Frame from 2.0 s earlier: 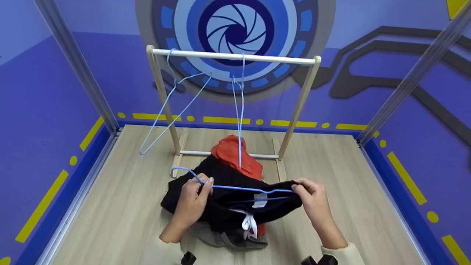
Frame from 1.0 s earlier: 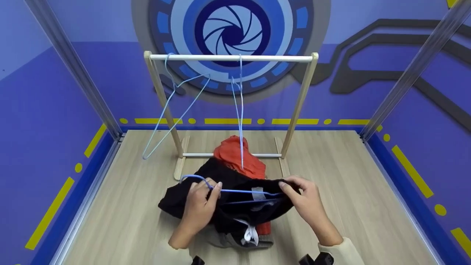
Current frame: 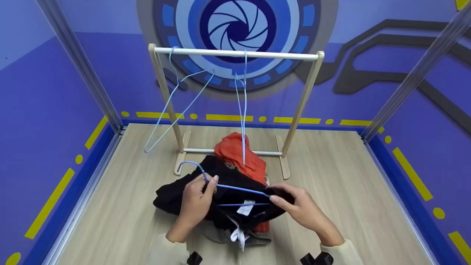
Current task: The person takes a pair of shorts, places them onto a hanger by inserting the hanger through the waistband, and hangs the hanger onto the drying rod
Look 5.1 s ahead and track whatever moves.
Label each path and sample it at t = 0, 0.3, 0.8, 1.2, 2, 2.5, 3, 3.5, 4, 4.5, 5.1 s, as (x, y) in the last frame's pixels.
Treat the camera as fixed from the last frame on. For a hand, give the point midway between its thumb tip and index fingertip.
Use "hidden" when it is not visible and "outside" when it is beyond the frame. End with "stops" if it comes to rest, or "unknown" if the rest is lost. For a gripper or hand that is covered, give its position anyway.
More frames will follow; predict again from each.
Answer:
black shorts with white drawstring: (225, 199) (226, 199) (226, 199) (226, 199) (224, 200) (226, 201) (226, 202) (230, 201) (236, 204) (240, 204) (246, 206)
blue wire hanger: (221, 187) (218, 186) (219, 186) (220, 187) (220, 188) (221, 189) (224, 191) (226, 186) (236, 181) (242, 177) (251, 175)
right hand: (273, 194) (277, 195) (277, 197) (273, 198) (266, 198) (262, 202) (265, 201) (275, 197) (286, 189) (292, 187) (301, 185)

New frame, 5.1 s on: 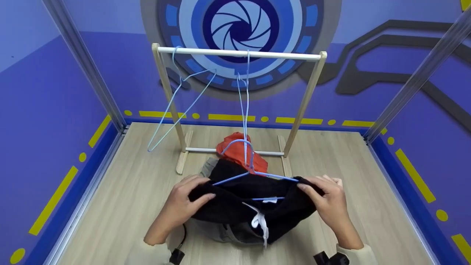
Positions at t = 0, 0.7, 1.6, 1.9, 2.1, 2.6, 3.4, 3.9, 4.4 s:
blue wire hanger: (252, 174) (261, 168) (265, 165) (269, 162) (273, 159) (275, 157) (263, 167) (259, 173) (259, 182)
left hand: (215, 190) (202, 187) (188, 190) (183, 187) (180, 186) (177, 187) (199, 191) (192, 203) (194, 206)
right hand: (302, 185) (309, 184) (312, 181) (315, 180) (318, 179) (320, 178) (314, 182) (311, 189) (314, 213)

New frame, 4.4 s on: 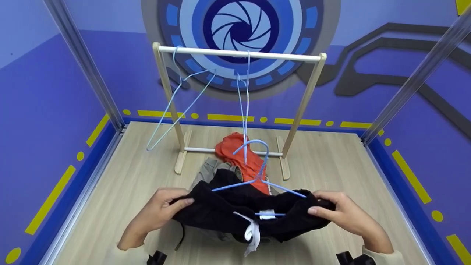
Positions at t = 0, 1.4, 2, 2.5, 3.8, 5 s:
black shorts with white drawstring: (250, 213) (278, 222) (288, 215) (299, 199) (298, 159) (288, 146)
blue wire hanger: (258, 182) (296, 179) (309, 166) (322, 147) (320, 102) (304, 89)
gray shorts: (208, 173) (208, 173) (208, 173) (208, 173) (224, 212) (220, 214)
left hand: (194, 205) (210, 199) (206, 208) (207, 211) (226, 205) (230, 216)
right hand: (313, 213) (351, 227) (360, 217) (365, 205) (341, 165) (322, 145)

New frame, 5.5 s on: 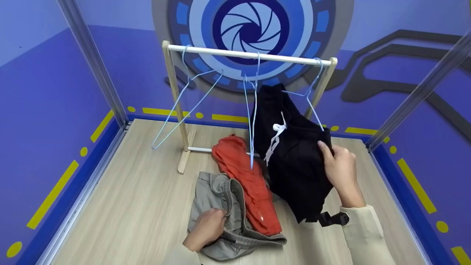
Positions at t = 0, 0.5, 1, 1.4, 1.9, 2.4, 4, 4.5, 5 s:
black shorts with white drawstring: (293, 153) (294, 154) (295, 153) (296, 152) (297, 153) (296, 153) (311, 146) stops
gray shorts: (227, 216) (227, 216) (228, 214) (230, 212) (231, 211) (236, 211) (244, 214) (250, 208) (257, 204)
left hand: (229, 221) (226, 216) (230, 208) (231, 202) (233, 199) (240, 205) (249, 217) (242, 215) (233, 210)
right hand: (324, 152) (321, 151) (321, 157) (317, 182) (305, 202) (285, 218) unknown

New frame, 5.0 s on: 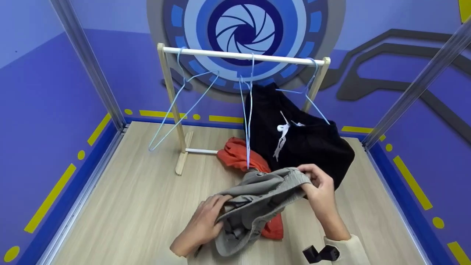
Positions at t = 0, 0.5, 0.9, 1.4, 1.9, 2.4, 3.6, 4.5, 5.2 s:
gray shorts: (254, 203) (258, 197) (256, 188) (256, 179) (257, 175) (257, 182) (252, 206) (247, 210) (248, 214)
left hand: (230, 210) (211, 201) (197, 184) (190, 162) (187, 149) (187, 152) (217, 182) (216, 177) (222, 181)
right hand: (300, 177) (314, 175) (320, 174) (335, 164) (350, 159) (353, 166) (308, 186) (290, 207) (289, 197)

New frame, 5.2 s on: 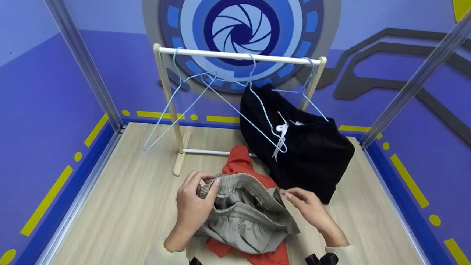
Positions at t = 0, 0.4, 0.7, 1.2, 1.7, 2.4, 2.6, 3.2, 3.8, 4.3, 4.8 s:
light blue wire hanger: (249, 107) (249, 107) (249, 107) (249, 107) (248, 105) (250, 108) (251, 107) (252, 102) (258, 105) (257, 108) (262, 119)
right hand: (287, 196) (288, 179) (291, 165) (287, 157) (279, 152) (274, 151) (277, 152) (281, 146) (299, 154) (308, 162) (319, 169)

